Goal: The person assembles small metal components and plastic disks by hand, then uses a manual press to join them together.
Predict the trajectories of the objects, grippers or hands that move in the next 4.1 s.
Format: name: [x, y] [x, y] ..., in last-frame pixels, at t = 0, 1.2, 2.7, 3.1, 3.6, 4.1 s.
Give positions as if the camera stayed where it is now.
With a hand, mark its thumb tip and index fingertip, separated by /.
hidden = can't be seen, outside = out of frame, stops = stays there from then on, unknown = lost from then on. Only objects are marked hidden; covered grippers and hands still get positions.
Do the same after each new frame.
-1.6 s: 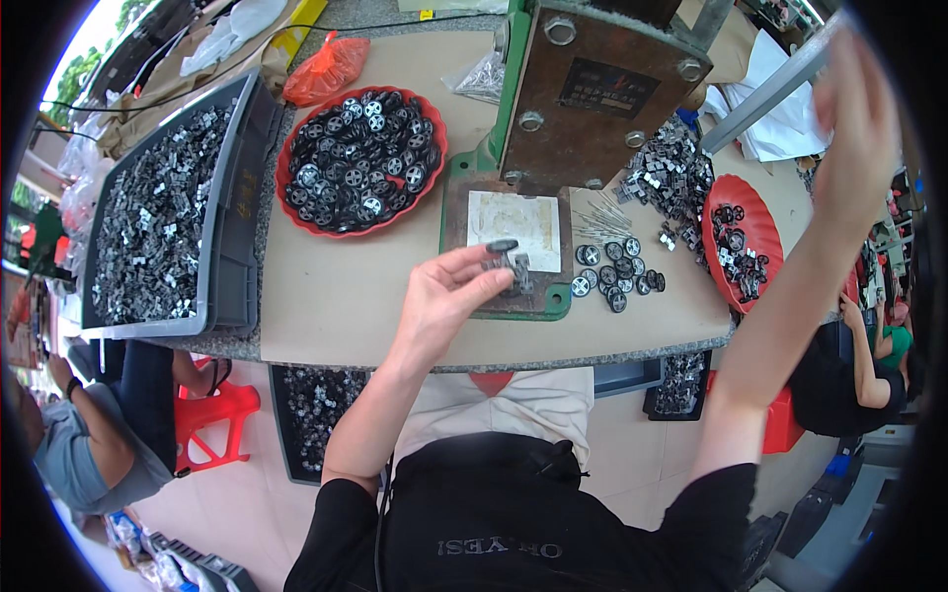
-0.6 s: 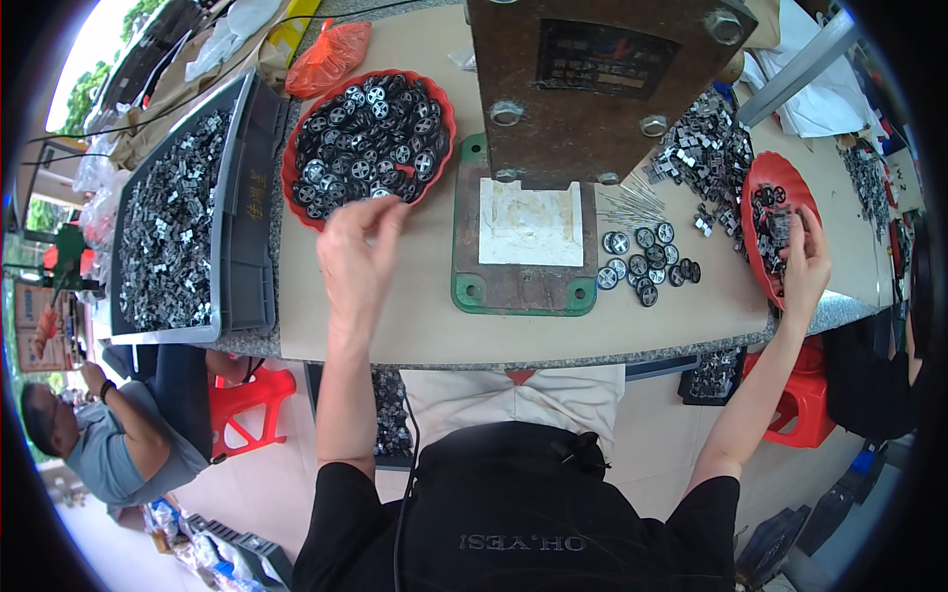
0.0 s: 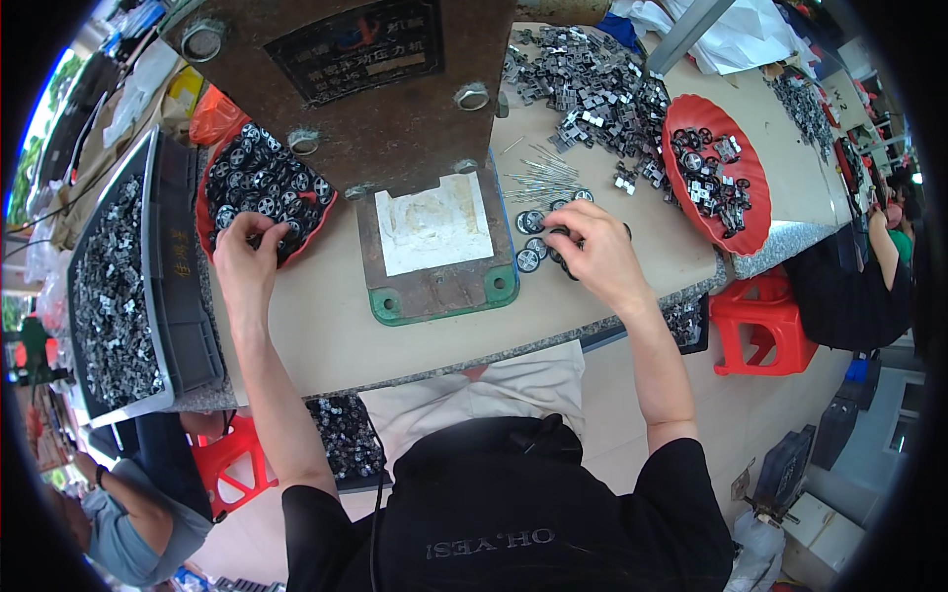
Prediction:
black plastic wheel: hidden [440, 347] [460, 337] [460, 337] [454, 340] [443, 351]
left hand: [279, 230]/[266, 231] [424, 336]/[445, 315] [462, 354]/[460, 313] [462, 354]/[465, 313] [448, 346]/[453, 317] [463, 351]/[463, 336]
right hand: [555, 237]/[552, 222] [551, 181]/[551, 176] [494, 354]/[478, 329] [496, 354]/[489, 333] [604, 202]/[615, 184] [593, 246]/[594, 206]

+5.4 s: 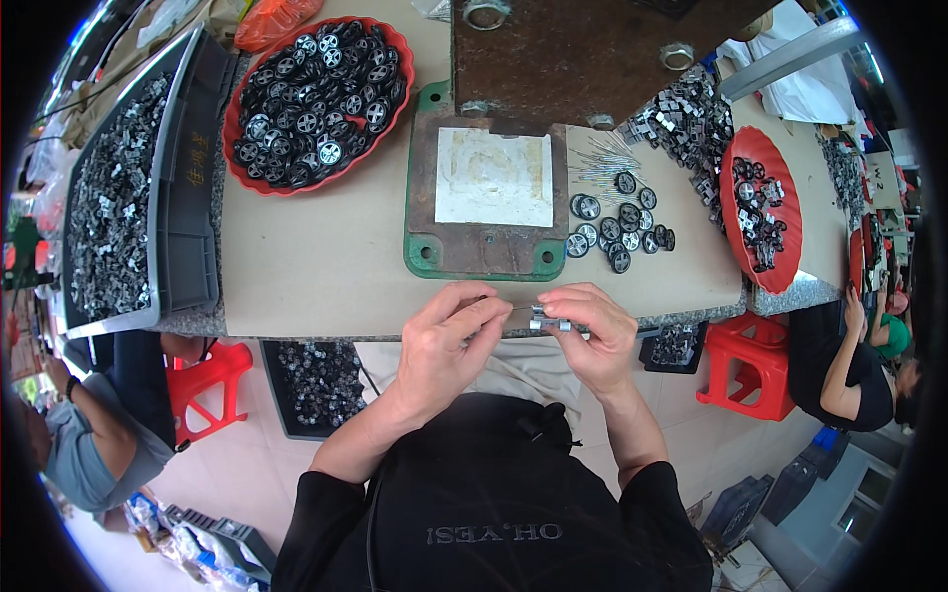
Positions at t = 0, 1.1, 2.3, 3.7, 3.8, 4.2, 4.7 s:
small metal bracket: [551, 320] [511, 319] stops
black plastic wheel: [576, 244] [576, 244] [551, 317] [534, 315] stops
left hand: [498, 315]/[503, 301] [505, 334]/[514, 300] [510, 332]/[515, 308] stops
right hand: [544, 321]/[548, 308] [517, 345]/[528, 296] [553, 335]/[538, 294] [533, 329]/[525, 291] [536, 328]/[528, 291] [541, 324]/[533, 294] [544, 322]/[536, 299]

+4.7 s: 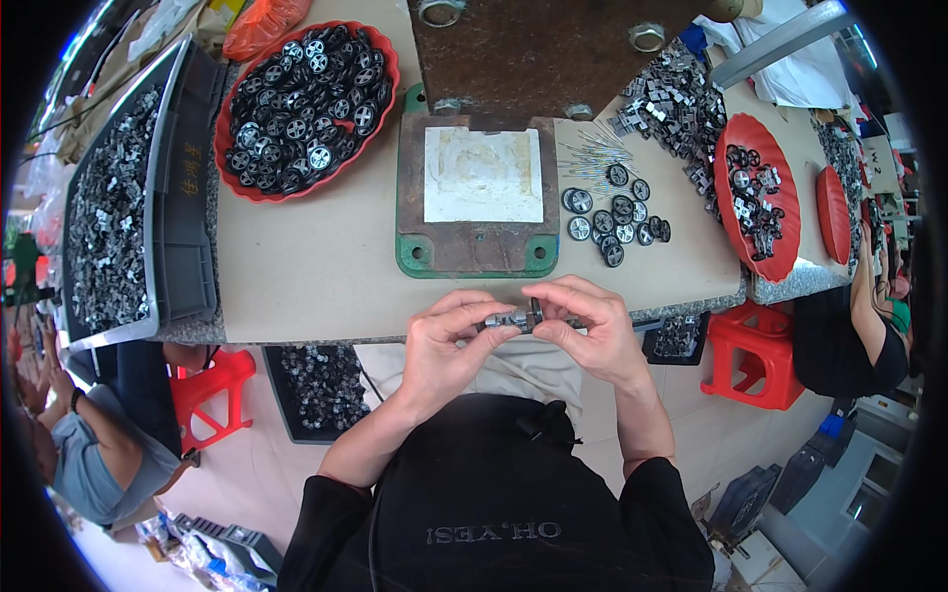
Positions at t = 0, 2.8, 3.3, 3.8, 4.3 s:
black plastic wheel: hidden hidden hidden [473, 247] [515, 281]
small metal bracket: [507, 321] [473, 167] [469, 167] [465, 223] [525, 265]
black plastic wheel: [535, 314] [495, 155] [488, 152] [441, 193] [505, 239]
left hand: [511, 331]/[512, 306] [490, 176]/[471, 153] [490, 178]/[468, 152] [451, 228]/[461, 208] [510, 271]/[515, 251]

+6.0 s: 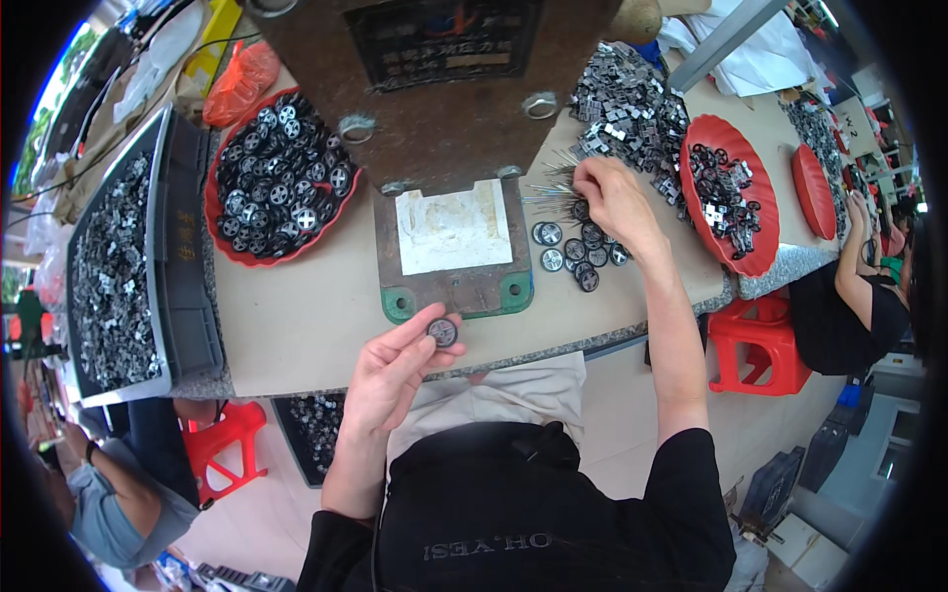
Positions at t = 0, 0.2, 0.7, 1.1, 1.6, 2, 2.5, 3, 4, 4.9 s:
black plastic wheel: [441, 333] [450, 331] [458, 325] [462, 338] [457, 342] [464, 342] [465, 343] [452, 345] stops
thin metal axle pin: hidden hidden hidden hidden [471, 341] [472, 341] [474, 339] [476, 340] [492, 334] [490, 333]
small metal bracket: hidden hidden hidden hidden hidden hidden hidden hidden [518, 306] [524, 328]
left hand: [425, 340]/[433, 303] [433, 337]/[444, 304] [443, 330]/[443, 321] [455, 356]/[451, 332] [457, 360]/[457, 313] [473, 362]/[466, 321] [474, 351]/[471, 319] [460, 351]/[460, 322] [479, 344]/[481, 333] [472, 345]/[474, 330]
right hand: [580, 186]/[582, 181] [573, 190]/[574, 184] [562, 260]/[546, 248] [504, 347]/[488, 328] [506, 358]/[485, 332] [520, 355]/[487, 338] [497, 364]/[492, 337] [604, 148]/[602, 127] [538, 323]/[534, 308] [522, 335]/[519, 311]

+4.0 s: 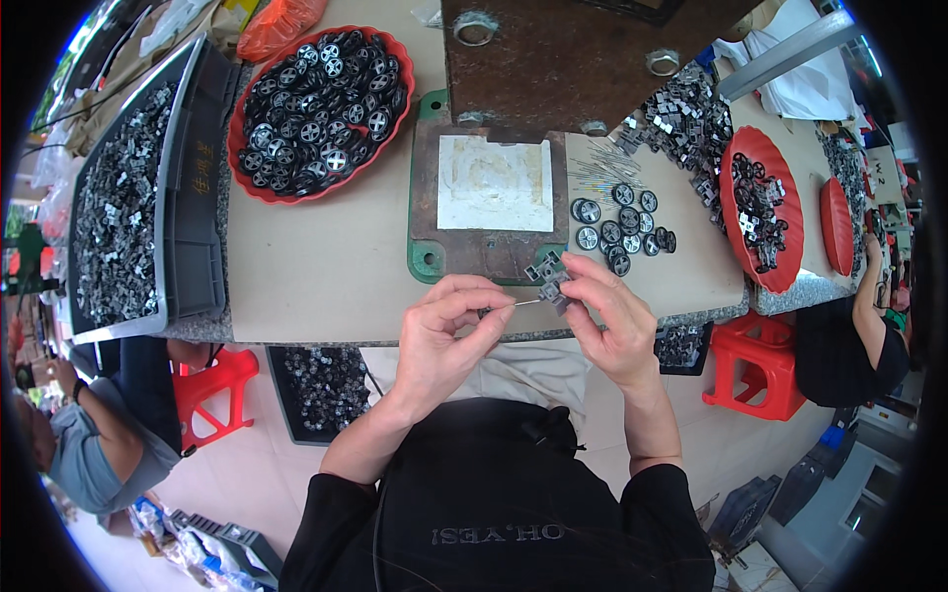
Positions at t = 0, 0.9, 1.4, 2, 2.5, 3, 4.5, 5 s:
small metal bracket: [551, 278] [553, 302] [535, 313] [550, 316] [515, 310] [505, 307] stops
black plastic wheel: [587, 212] [587, 212] [587, 212] [587, 212] [587, 212] [587, 212] [547, 301] [545, 301]
left hand: [505, 312]/[510, 301] [498, 312]/[503, 297] [498, 316]/[502, 301] [507, 323]/[509, 281] [518, 323]/[522, 279] [496, 312]/[506, 289] [509, 316]/[511, 294] [508, 319]/[511, 295]
right hand: [568, 299]/[569, 282] [550, 310]/[551, 284] [540, 315]/[534, 295] [545, 316]/[543, 295] [532, 318]/[527, 291] [587, 225]/[604, 203] [552, 314]/[536, 280] [548, 318]/[536, 285]

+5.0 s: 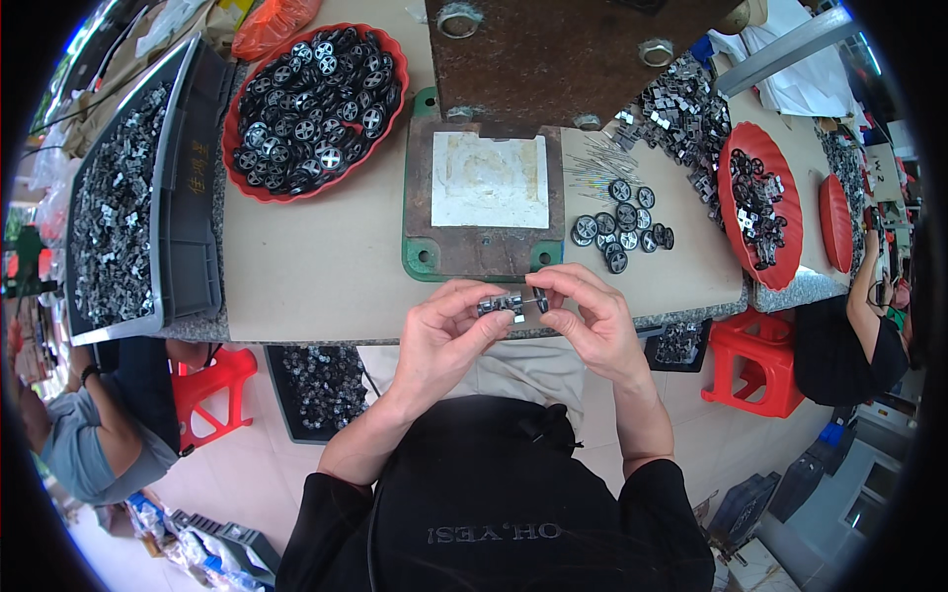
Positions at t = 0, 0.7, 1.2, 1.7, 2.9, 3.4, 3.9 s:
small metal bracket: [501, 306] [502, 305] [489, 302] [472, 170] [475, 176] [481, 173] [486, 242]
black plastic wheel: [541, 299] [543, 298] [517, 290] [485, 152] [495, 166] [498, 160] [476, 220]
left hand: [504, 317]/[507, 292] [502, 314]/[503, 288] [502, 309]/[504, 274] [490, 178]/[474, 162] [493, 180]/[474, 164] [495, 182]/[474, 143] [476, 245]/[475, 206]
right hand: [544, 315]/[532, 282] [554, 303]/[550, 291] [526, 324]/[528, 303] [582, 247]/[591, 221] unknown

